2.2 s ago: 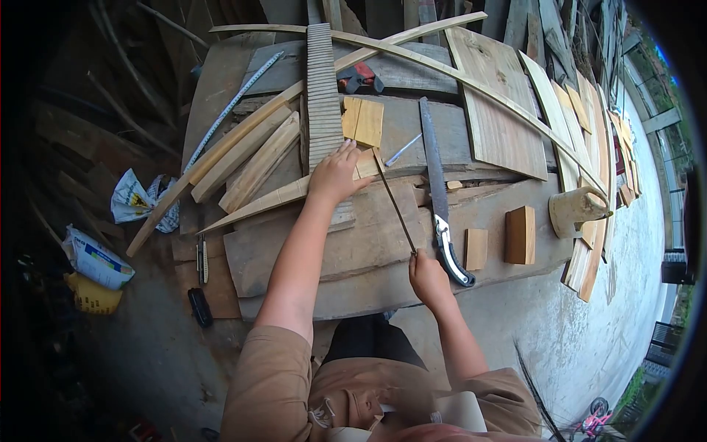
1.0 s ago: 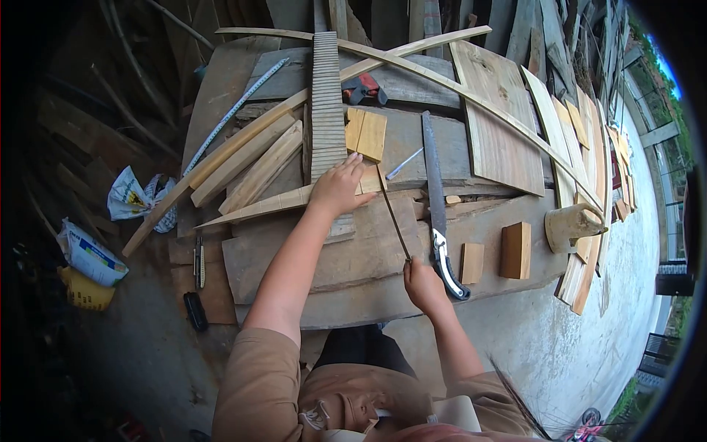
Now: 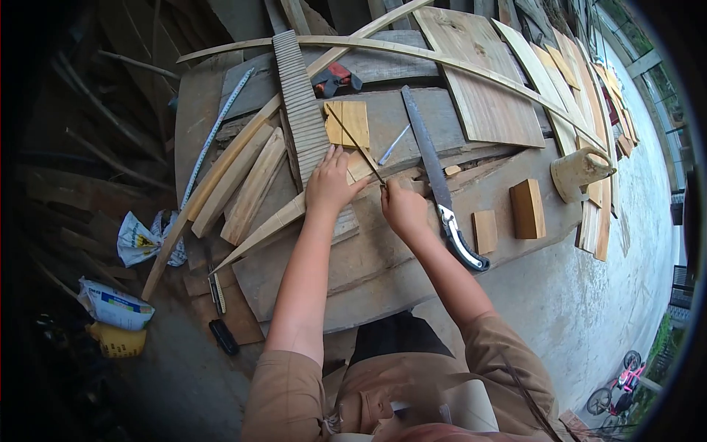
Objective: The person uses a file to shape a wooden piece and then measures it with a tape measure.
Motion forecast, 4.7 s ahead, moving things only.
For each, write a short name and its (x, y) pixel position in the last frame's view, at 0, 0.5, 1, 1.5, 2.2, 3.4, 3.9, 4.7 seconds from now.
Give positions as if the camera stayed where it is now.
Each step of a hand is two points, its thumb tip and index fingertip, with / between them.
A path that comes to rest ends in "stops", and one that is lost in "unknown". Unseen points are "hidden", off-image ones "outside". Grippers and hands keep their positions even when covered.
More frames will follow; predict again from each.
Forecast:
thin metal file blade: (356, 144) (363, 156) (352, 142) (355, 143) (373, 164) (394, 187) (393, 187) (353, 143)
right hand: (387, 190)/(393, 195) (402, 207)/(402, 205) (388, 189)/(388, 187) (389, 197)/(389, 195) (410, 213)/(409, 212) (428, 230)/(431, 230) (427, 231)/(431, 232) (391, 184)/(391, 184)

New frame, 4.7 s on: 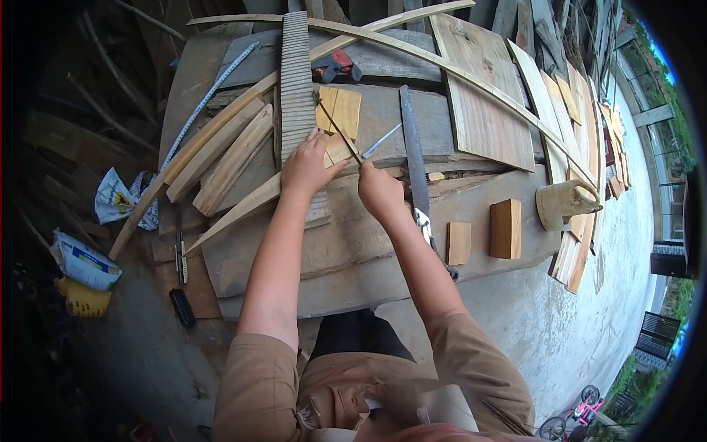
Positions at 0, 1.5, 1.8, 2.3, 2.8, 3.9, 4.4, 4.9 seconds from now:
thin metal file blade: (340, 131) (355, 153) (367, 174) (364, 172) (362, 169) (356, 137) (372, 184) (355, 134)
long tapered wooden piece: (268, 191) (269, 189) (269, 188) (269, 188) (269, 187) (266, 174) (266, 182) (269, 176)
right hand: (370, 179)/(370, 180) (386, 206)/(387, 205) (395, 228)/(399, 229) (393, 227)/(395, 228) (391, 224)/(394, 224) (368, 196)/(373, 197) (391, 239)/(396, 239) (370, 190)/(372, 192)

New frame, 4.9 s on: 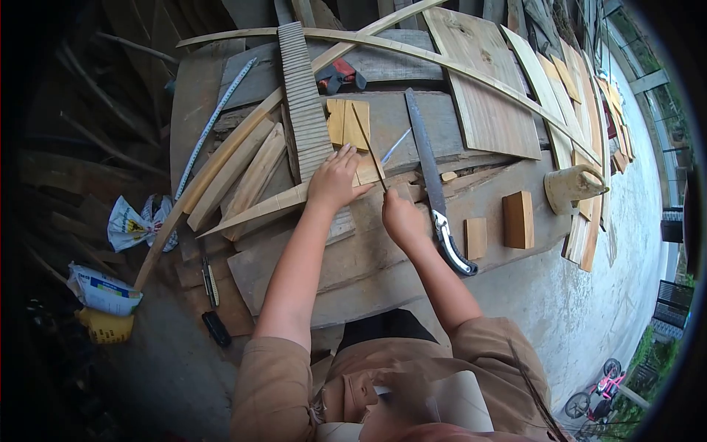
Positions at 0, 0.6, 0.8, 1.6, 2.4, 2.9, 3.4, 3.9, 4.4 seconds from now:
thin metal file blade: (369, 147) (392, 195) (361, 143) (386, 179) (373, 153) (388, 170) (396, 185) (398, 193) (395, 186)
right hand: (390, 201)/(391, 201) (415, 249)/(420, 248) (392, 192)/(394, 193) (411, 236)/(413, 235) (401, 202)/(401, 201) (419, 219)/(419, 219) (425, 236)/(425, 236) stops

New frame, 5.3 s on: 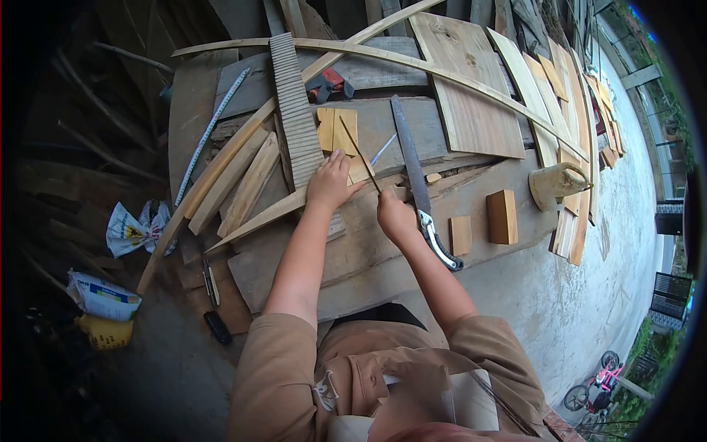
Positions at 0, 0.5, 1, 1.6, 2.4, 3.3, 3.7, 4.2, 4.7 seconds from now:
thin metal file blade: (360, 155) (351, 145) (356, 149) (353, 143) (360, 147) (384, 188) (375, 175) (363, 153) (354, 141)
right hand: (385, 203)/(386, 201) (382, 190)/(382, 190) (385, 189)/(384, 191) (385, 186)/(384, 186) (382, 190)/(381, 192) (409, 235)/(410, 237) (404, 222)/(402, 224) (392, 197)/(390, 198) (385, 184)/(382, 184)

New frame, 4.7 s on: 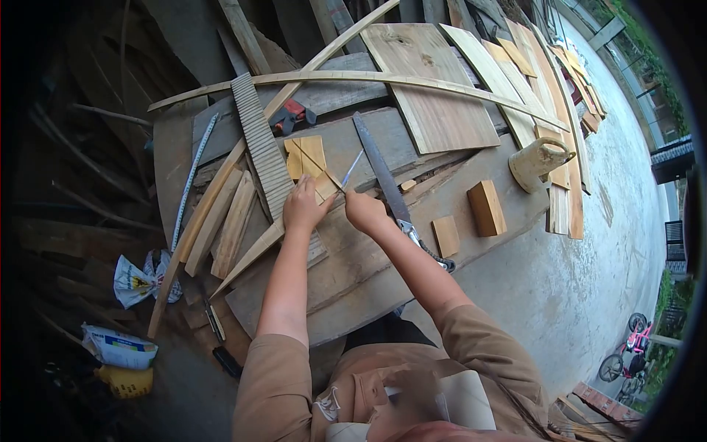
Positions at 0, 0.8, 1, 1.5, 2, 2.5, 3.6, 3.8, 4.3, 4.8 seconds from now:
thin metal file blade: (318, 166) (360, 210) (330, 174) (349, 193) (311, 182) (304, 182) (328, 193) (329, 199) (299, 176) (306, 182)
long tapered wooden piece: (272, 234) (271, 232) (272, 230) (273, 230) (259, 244) (255, 246) (261, 247) (260, 246) (257, 240) (257, 240)
left hand: (334, 197)/(311, 180) (335, 197)/(314, 179) (335, 199)/(316, 178) (336, 197)/(316, 178) (315, 200)/(291, 180) (314, 199)/(287, 179) (303, 191)/(278, 178) (306, 193)/(281, 178) (314, 201)/(291, 180) (314, 199)/(291, 179)
right hand: (355, 201)/(353, 202) (390, 250)/(393, 251) (362, 212)/(362, 212) (380, 234)/(382, 234) (343, 215)/(348, 216) (335, 216)/(342, 218) (362, 227)/(369, 228) (368, 231)/(373, 230) (335, 215)/(336, 215) (339, 218)/(343, 219)

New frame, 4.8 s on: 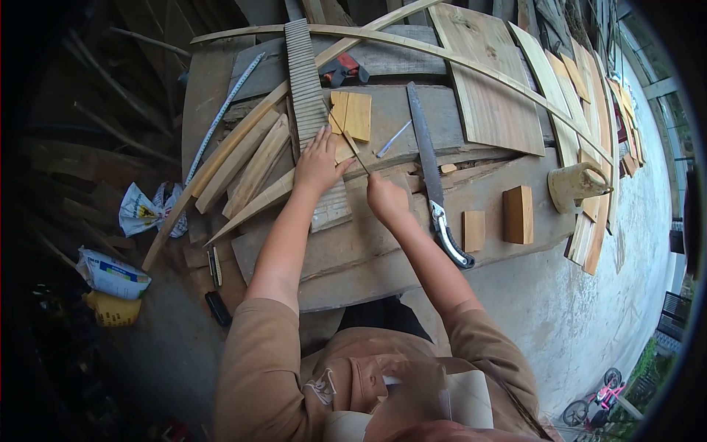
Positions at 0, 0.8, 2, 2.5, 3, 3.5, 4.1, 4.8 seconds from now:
thin metal file blade: (347, 138) (374, 179) (357, 143) (351, 138) stops
left hand: (351, 158)/(331, 132) (352, 159)/(331, 133) (356, 176)/(346, 145) (354, 169)/(341, 140) stops
right hand: (374, 185)/(376, 186) (402, 219)/(406, 220) (366, 197)/(368, 197) (362, 182)/(367, 192) (364, 184)/(363, 185) (367, 185)/(363, 195) (368, 180)/(368, 194) (371, 179)/(374, 191)

